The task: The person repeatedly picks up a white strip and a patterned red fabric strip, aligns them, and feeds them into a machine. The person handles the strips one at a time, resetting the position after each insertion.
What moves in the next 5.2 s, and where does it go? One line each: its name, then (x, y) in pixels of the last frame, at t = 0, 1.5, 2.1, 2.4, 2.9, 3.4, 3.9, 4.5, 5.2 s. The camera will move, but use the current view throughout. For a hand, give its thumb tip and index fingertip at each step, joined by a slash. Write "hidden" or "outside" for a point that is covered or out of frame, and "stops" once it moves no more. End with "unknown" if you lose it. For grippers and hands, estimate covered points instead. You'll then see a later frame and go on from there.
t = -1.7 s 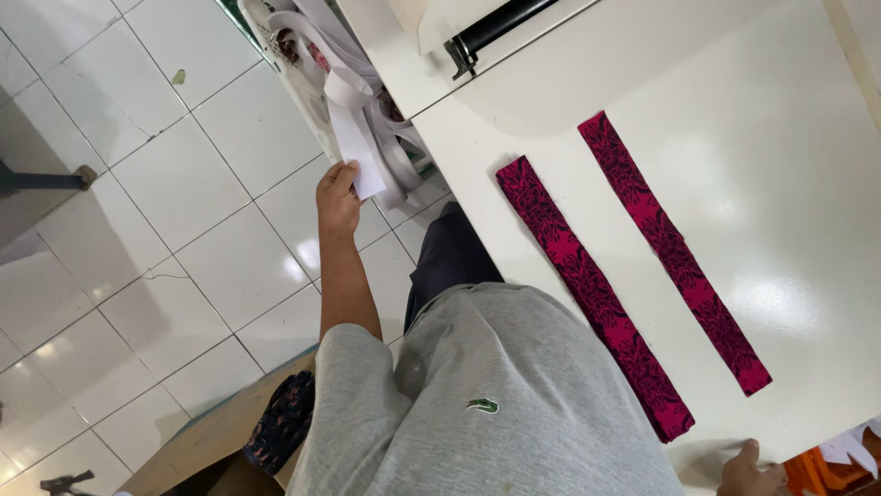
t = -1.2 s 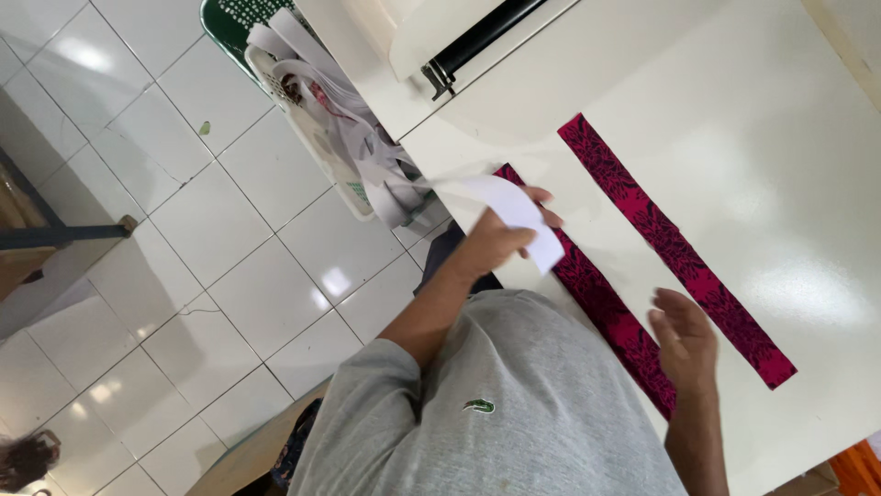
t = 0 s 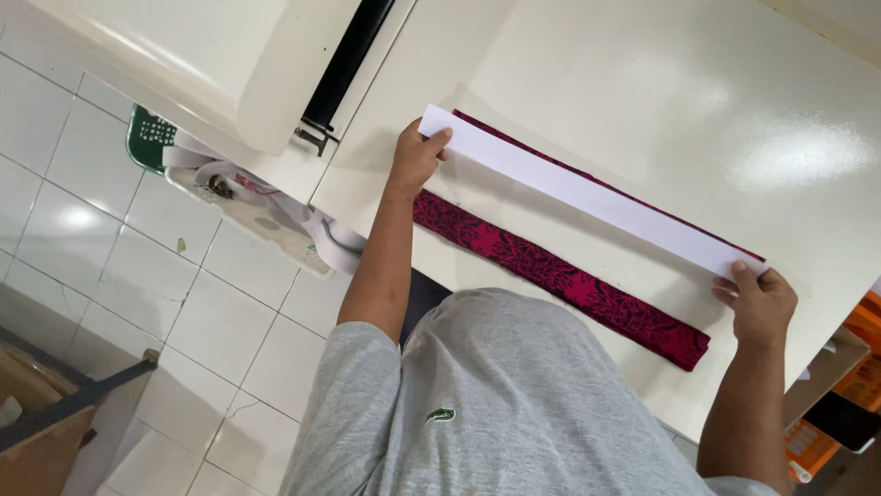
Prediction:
white strip: (589, 196) (615, 203) (617, 204) (613, 203) (615, 199) (570, 158) (517, 119) (486, 100) (475, 88)
patterned red fabric strip: (607, 185) (607, 185) (607, 185) (607, 185) (599, 214) (560, 175) (511, 137) (481, 118) (466, 111)
left hand: (450, 131)/(447, 132) (462, 138)/(445, 133) (464, 138)/(455, 140) (463, 141)/(454, 142) (491, 165)/(485, 137) (482, 128)/(449, 100) (441, 83)/(393, 60) (414, 53)/(360, 36) (469, 111)/(440, 91)
right hand: (741, 265)/(736, 268) (759, 267)/(766, 271) (756, 271)/(767, 276) (759, 268)/(769, 278) (787, 272)/(791, 277) (772, 284)/(783, 282) (766, 283)/(776, 283) (769, 281)/(779, 281) (620, 155)/(634, 151)

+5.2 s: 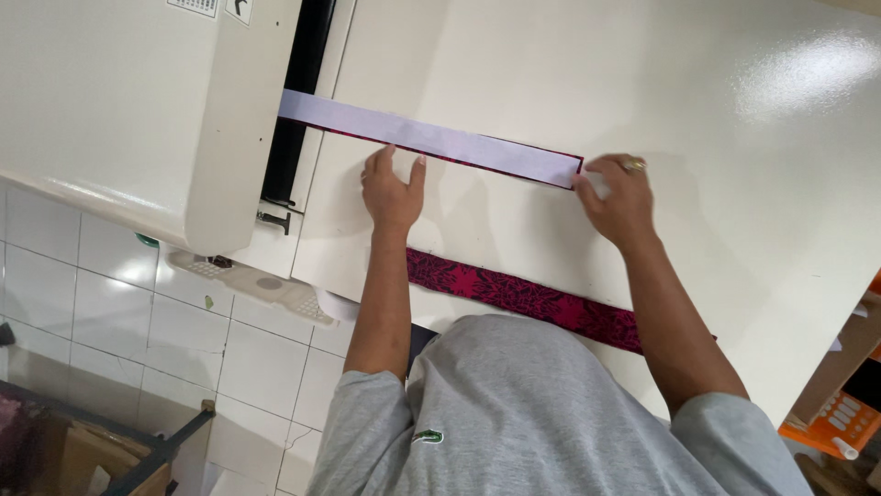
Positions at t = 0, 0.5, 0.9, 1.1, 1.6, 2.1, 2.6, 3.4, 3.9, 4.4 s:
white strip: (424, 136) (414, 131) (404, 129) (403, 129) (403, 125) (406, 117) (400, 117) (395, 117) (388, 120) (380, 122)
patterned red fabric strip: (424, 153) (408, 149) (397, 154) (390, 151) (400, 141) (409, 132) (402, 126) (394, 131) (387, 139) (379, 140)
left hand: (421, 161)/(391, 145) (429, 185)/(409, 175) (390, 141)/(395, 145) (354, 112)/(364, 123) (359, 117)/(356, 120) (391, 115)/(391, 123) (420, 140)/(393, 136) (494, 178)/(454, 138) (500, 184)/(458, 143) (488, 179)/(445, 140)
right hand: (581, 180)/(595, 173) (528, 168)/(543, 160) (521, 164)/(531, 159) (513, 165)/(525, 158) (511, 149)/(521, 151) (509, 136)/(516, 137) (499, 137)/(502, 135) (601, 160)/(612, 152) (775, 256)/(798, 249) (774, 256)/(797, 247)

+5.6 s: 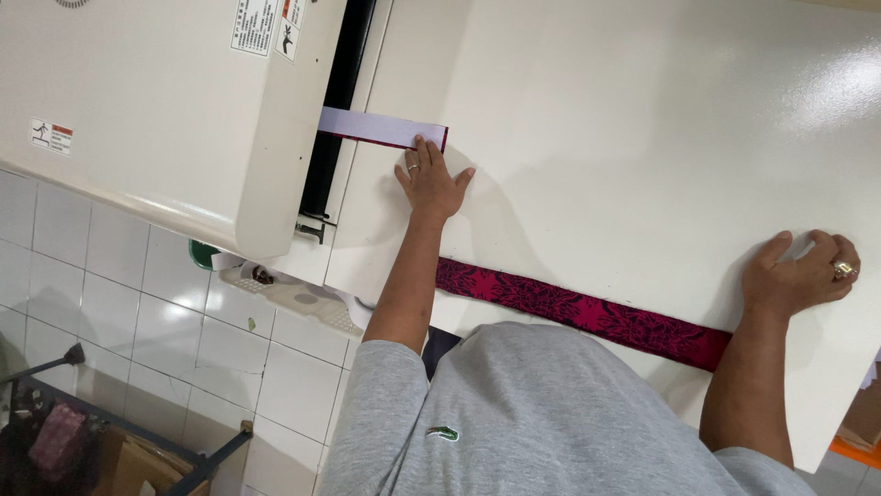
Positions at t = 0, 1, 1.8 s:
left hand: (472, 171)/(426, 142) (446, 195)/(414, 174) (406, 255)/(403, 261)
right hand: (787, 253)/(810, 244) (789, 250)/(810, 241) (795, 241)/(824, 231)

